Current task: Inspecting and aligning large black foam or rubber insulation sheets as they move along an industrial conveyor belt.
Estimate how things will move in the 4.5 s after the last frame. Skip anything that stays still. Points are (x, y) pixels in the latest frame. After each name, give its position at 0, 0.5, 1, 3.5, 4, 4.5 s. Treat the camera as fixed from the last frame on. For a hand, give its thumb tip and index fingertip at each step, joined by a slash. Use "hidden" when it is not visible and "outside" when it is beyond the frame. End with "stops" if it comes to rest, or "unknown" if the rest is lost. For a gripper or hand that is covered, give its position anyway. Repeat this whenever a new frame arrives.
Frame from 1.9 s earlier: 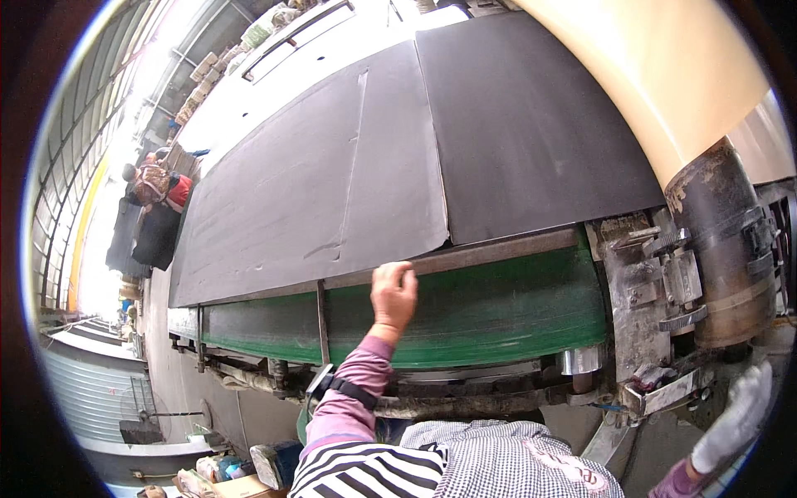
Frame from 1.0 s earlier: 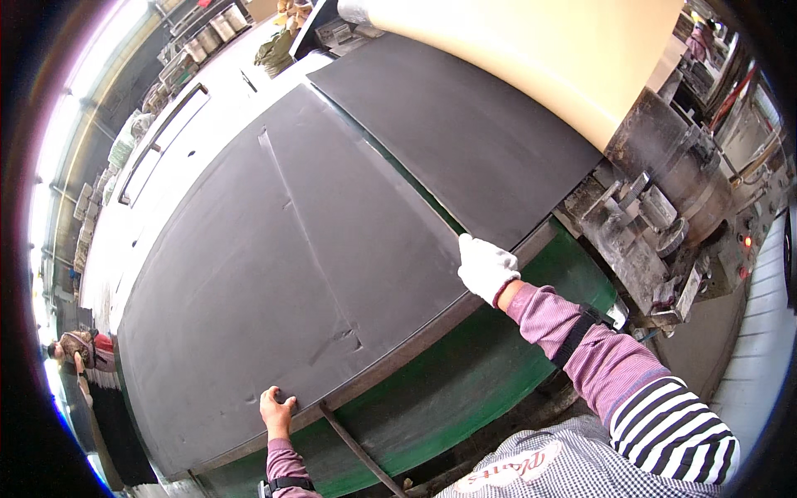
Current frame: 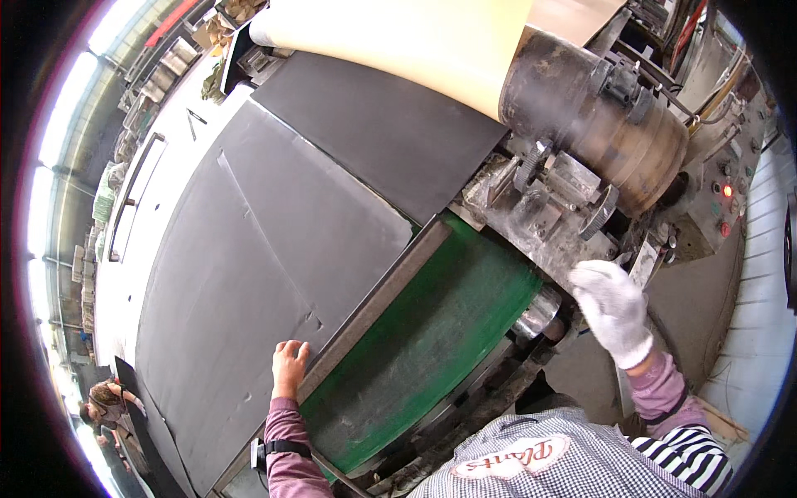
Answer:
black foam sheet with crease and dents: (237, 293) (238, 266) (292, 195) (300, 213) (271, 249) (302, 216)
left hand: (307, 348)/(300, 346) (315, 349)/(305, 335) (313, 322)/(310, 313) (384, 275)/(379, 259) (396, 253)/(379, 238) (386, 272)/(379, 258)
right hand: (580, 292)/(577, 277) (417, 211)/(417, 211) (710, 193)/(710, 180) (724, 183)/(723, 168) unknown

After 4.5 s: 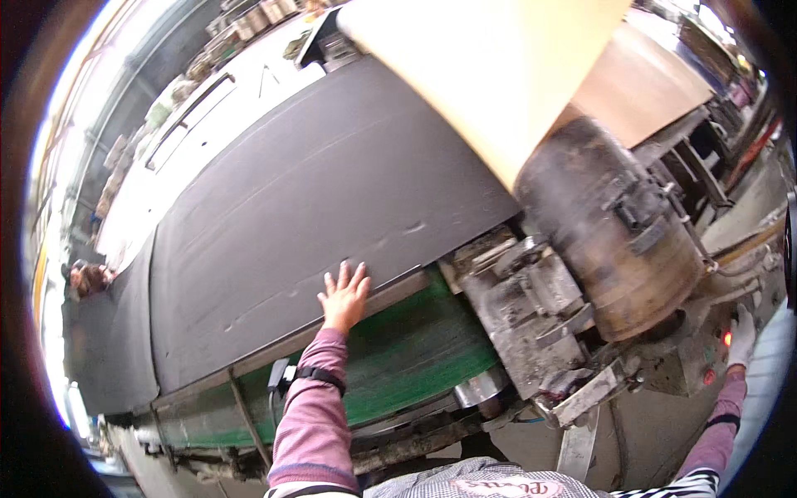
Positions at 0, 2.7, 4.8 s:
black foam sheet with crease and dents: (318, 212) (332, 197) (380, 160)
large black foam sheet: (115, 336) (115, 336) (224, 257)
left hand: (366, 293)/(366, 278) (369, 292)/(370, 274) (229, 354)/(224, 351)
right hand: (736, 325)/(739, 307) (736, 317)/(741, 302) (386, 265)/(389, 265)

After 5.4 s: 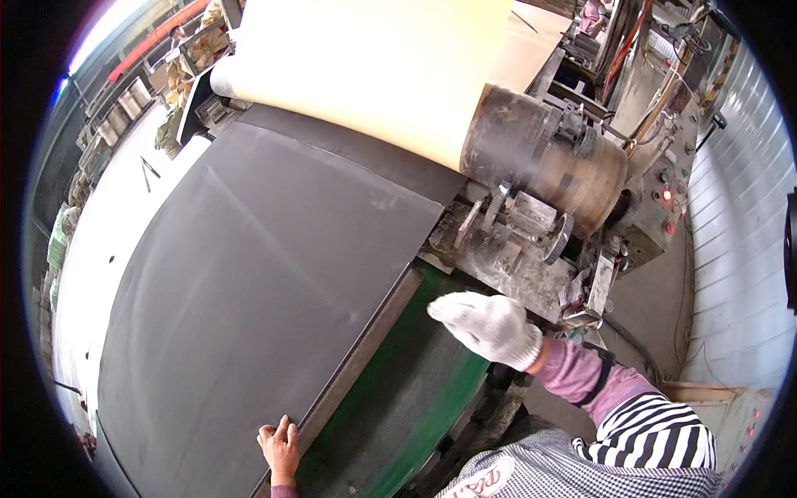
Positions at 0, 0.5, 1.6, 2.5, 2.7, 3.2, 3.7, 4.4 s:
large black foam sheet: (230, 317) (254, 283) stops
large black foam sheet: outside outside outside outside outside outside (157, 447) (181, 343)
left hand: (293, 428)/(286, 420) (297, 370)/(283, 374) (323, 319)/(308, 311) (312, 392)/(304, 378) (308, 399)/(303, 388) (264, 462)/(254, 459) outside (250, 489)/(245, 486)
right hand: (450, 319)/(438, 306) (659, 217)/(659, 206) (656, 185)/(656, 178) (666, 273)/(664, 269) (609, 353)/(606, 340) (369, 420)/(352, 412) (281, 423)/(275, 406) (335, 330)/(337, 325)

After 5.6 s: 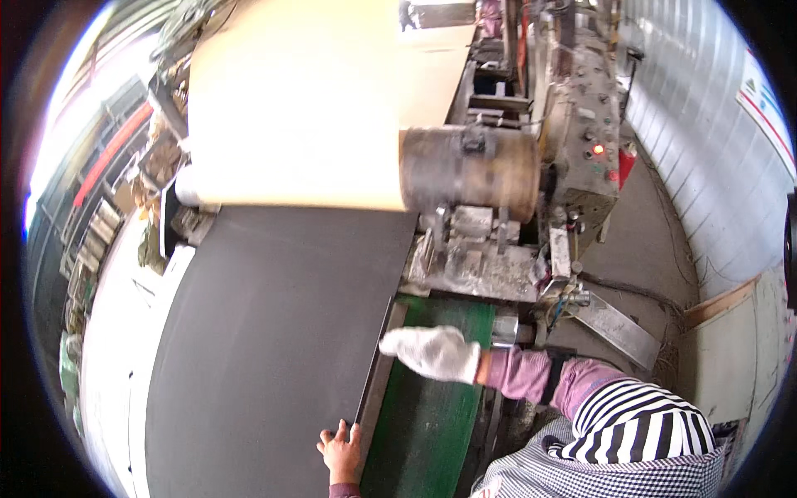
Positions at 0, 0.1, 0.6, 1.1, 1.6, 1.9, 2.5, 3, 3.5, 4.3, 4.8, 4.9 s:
large black foam sheet: (261, 361) (265, 345) (265, 345) (265, 345) (265, 345) (265, 345) (265, 345) (265, 345) (265, 345) (265, 345) hidden hidden
large black foam sheet: hidden hidden hidden hidden hidden hidden hidden outside (216, 448) (262, 300) stops
right hand: (405, 352)/(392, 345) (454, 398)/(439, 386) (631, 406)/(630, 399) (610, 411)/(608, 408) (553, 399)/(546, 396) (548, 391)/(545, 390) (448, 389)/(440, 385) (335, 462)/(324, 450) (342, 388)/(341, 384) (668, 157)/(657, 146) outside outside

